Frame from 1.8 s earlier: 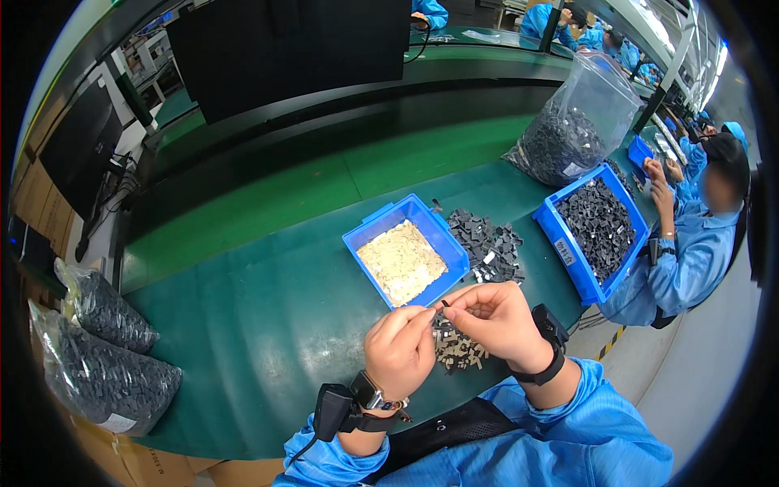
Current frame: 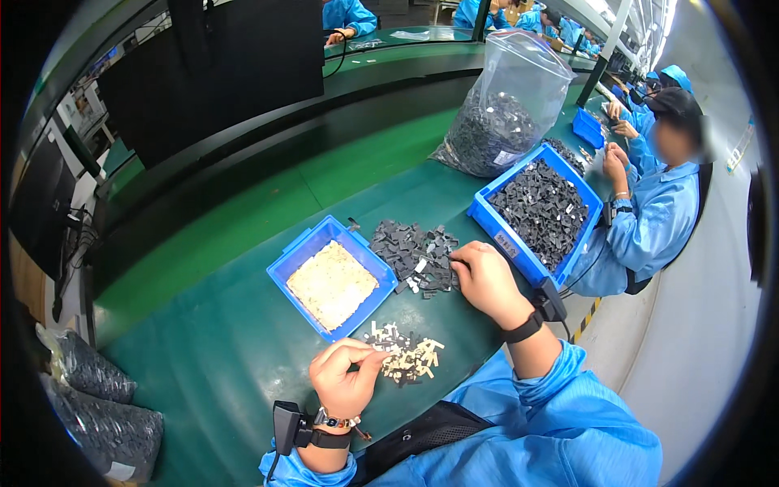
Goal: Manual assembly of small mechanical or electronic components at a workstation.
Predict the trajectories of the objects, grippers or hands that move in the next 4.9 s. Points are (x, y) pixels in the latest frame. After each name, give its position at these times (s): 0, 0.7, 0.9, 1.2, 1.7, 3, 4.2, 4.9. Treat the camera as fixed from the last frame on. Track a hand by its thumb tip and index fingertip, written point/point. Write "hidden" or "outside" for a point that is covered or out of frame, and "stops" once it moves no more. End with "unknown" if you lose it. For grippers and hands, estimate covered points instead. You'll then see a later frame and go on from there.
small dark plastic part: hidden (412, 316) (378, 338) (359, 332) (370, 325) (373, 319) (386, 329) (400, 364)
left hand: (387, 351)/(371, 358) (387, 344)/(381, 336) (384, 345)/(379, 325) (355, 339)/(353, 324) (367, 334)/(361, 316) (366, 329)/(364, 315) (381, 343)/(381, 332) (396, 367)/(387, 366)
right hand: (459, 263)/(456, 257) (417, 309)/(407, 316) (384, 336)/(373, 336) (388, 271)/(383, 265) (363, 226)/(364, 230) (381, 321)/(374, 319) (395, 333)/(398, 329) (399, 372)/(385, 359)

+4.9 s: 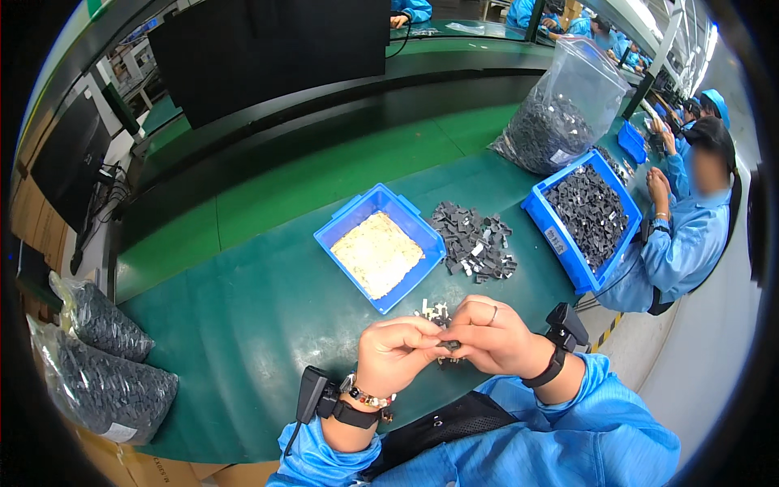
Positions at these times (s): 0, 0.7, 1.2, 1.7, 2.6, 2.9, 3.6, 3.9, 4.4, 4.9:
small blue bin of paper backings: (380, 248) (384, 245) (380, 259) (389, 272) (384, 264) stops
small black adhesive strip: hidden hidden hidden (476, 332) (426, 306) (397, 297) (386, 288) (388, 288) (392, 287) (394, 291)
left hand: (443, 348)/(436, 345) (368, 292)/(334, 253) (358, 304)/(347, 257) (373, 322)/(358, 265) (423, 320)/(417, 306) (395, 307)/(395, 299) (384, 297)/(381, 297) (384, 296)/(379, 298) (388, 299)/(387, 295) (382, 298)/(382, 299)
right hand: (446, 352)/(437, 338) (533, 260)/(525, 290) (483, 327)/(474, 319) (483, 340)/(477, 330) (440, 303)/(435, 297) (408, 298)/(404, 293) (412, 279)/(410, 278) (401, 293)/(394, 285) (397, 298)/(394, 295) (407, 301)/(404, 298)

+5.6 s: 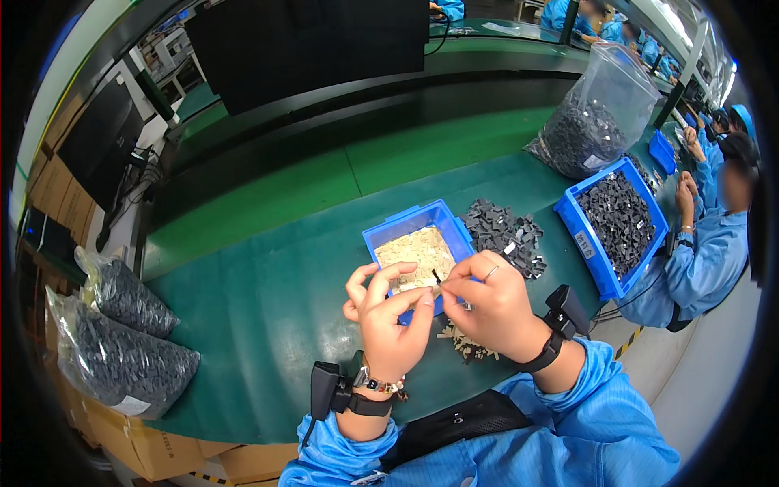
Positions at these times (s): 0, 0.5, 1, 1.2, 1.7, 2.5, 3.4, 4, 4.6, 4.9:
small black adhesive strip: (436, 278) (436, 292) (464, 218) (460, 215) (456, 210) hidden hidden hidden hidden hidden
small black adhesive strip: hidden hidden hidden hidden hidden (482, 303) (487, 286) (435, 291) stops
left hand: (424, 298)/(425, 291) (425, 300)/(431, 298) (398, 298)/(387, 253) (398, 301)/(383, 251) (397, 302)/(378, 250) unknown
right hand: (448, 293)/(449, 290) (445, 294)/(445, 290) (466, 214)/(469, 225) (459, 212)/(465, 222) (455, 209)/(464, 221) (490, 318)/(484, 304) (494, 289)/(494, 286) (453, 301)/(445, 298) (442, 295)/(438, 293) (439, 292)/(438, 294)

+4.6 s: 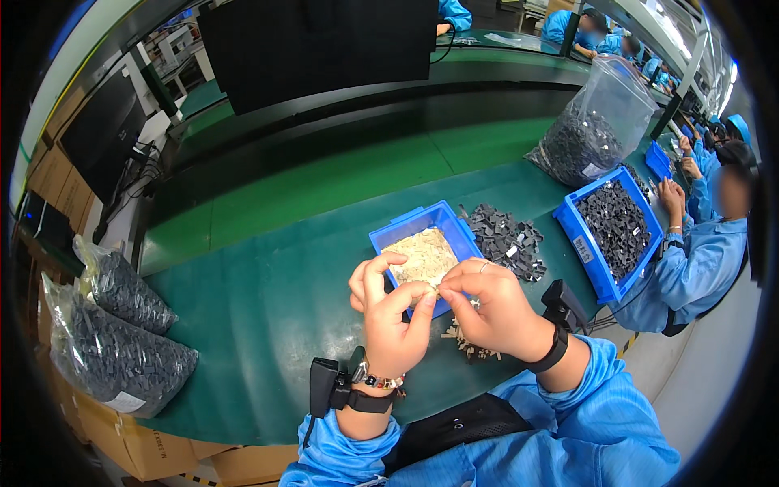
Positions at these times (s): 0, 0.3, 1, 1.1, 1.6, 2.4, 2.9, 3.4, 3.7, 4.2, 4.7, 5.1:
small black adhesive strip: (436, 290) (435, 292) (430, 281) (428, 281) (431, 283) (431, 282) (432, 284) (436, 283) (443, 274) (432, 289) (439, 277) (445, 280)
left hand: (433, 296)/(430, 295) (431, 293)/(428, 293) (422, 284)/(419, 284) (421, 282)/(418, 283) (427, 286)/(419, 287) (427, 289)/(427, 285) (428, 291)/(427, 285) (421, 286)/(419, 285) (405, 290)/(414, 283) (426, 294)/(427, 291) (432, 295)/(435, 284) (437, 297)/(440, 282)
right hand: (447, 295)/(444, 293) (445, 291)/(444, 293) (446, 282)/(444, 278) (447, 275)/(445, 270) (438, 287)/(437, 284) (442, 288)/(436, 287) (443, 292)/(439, 291) (447, 287)/(442, 286) (454, 277)/(452, 272) (452, 288)/(463, 279) (448, 279)/(449, 281) (449, 282)/(451, 282)

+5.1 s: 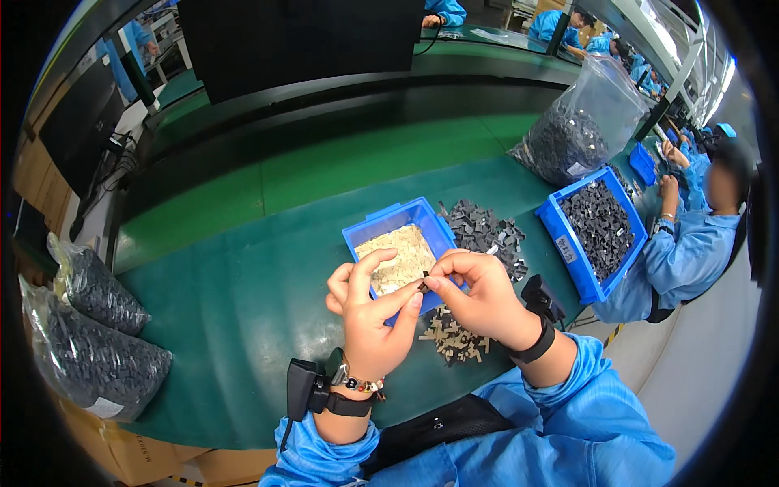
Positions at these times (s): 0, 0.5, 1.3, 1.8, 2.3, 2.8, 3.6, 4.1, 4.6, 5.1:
small black adhesive strip: (425, 280) (452, 221) hidden hidden hidden hidden hidden hidden hidden hidden
small black adhesive strip: hidden hidden hidden hidden (485, 330) (441, 301) (406, 288) (404, 300) (411, 286) (409, 283)
left hand: (416, 298)/(419, 282) (410, 297)/(412, 283) (406, 293)/(407, 281) (410, 302)/(415, 285) (407, 302)/(420, 287) (430, 312)/(430, 295) (399, 298)/(400, 298) (393, 307)/(398, 305) (399, 290)/(400, 292) (398, 289)/(397, 289)
right hand: (429, 282)/(431, 282) (454, 221)/(456, 228) (447, 222)/(471, 222) (486, 316)/(487, 308) (490, 331)/(491, 326) (454, 304)/(456, 299) (419, 300)/(413, 292) (416, 314)/(420, 308) (427, 289)/(429, 285) (429, 281)/(422, 275)

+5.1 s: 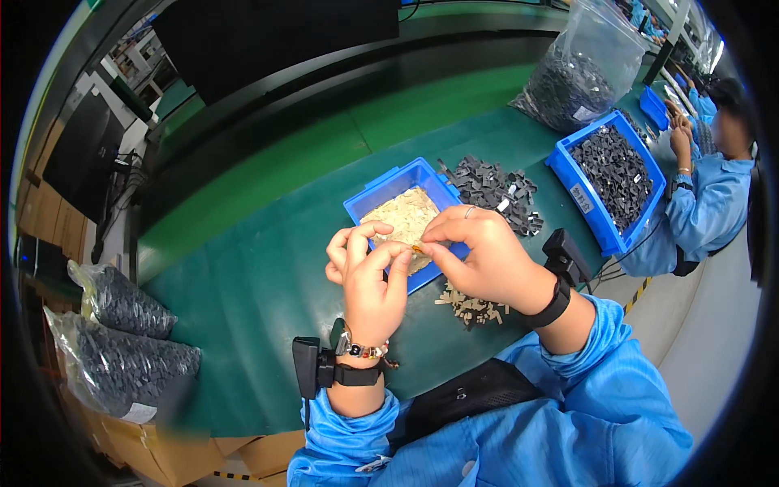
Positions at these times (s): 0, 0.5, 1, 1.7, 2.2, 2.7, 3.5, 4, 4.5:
small black adhesive strip: (416, 248) (419, 250) (417, 255) (413, 253) (427, 237) (416, 251) (416, 258) (416, 262) (438, 237)
right hand: (435, 244)/(428, 239) (429, 253)/(428, 252) (427, 256)/(424, 255) (424, 256)/(424, 256) (442, 236)/(438, 236) (434, 254)/(426, 251) (434, 263)/(440, 249) (443, 255)/(447, 246) (442, 243)/(443, 242)

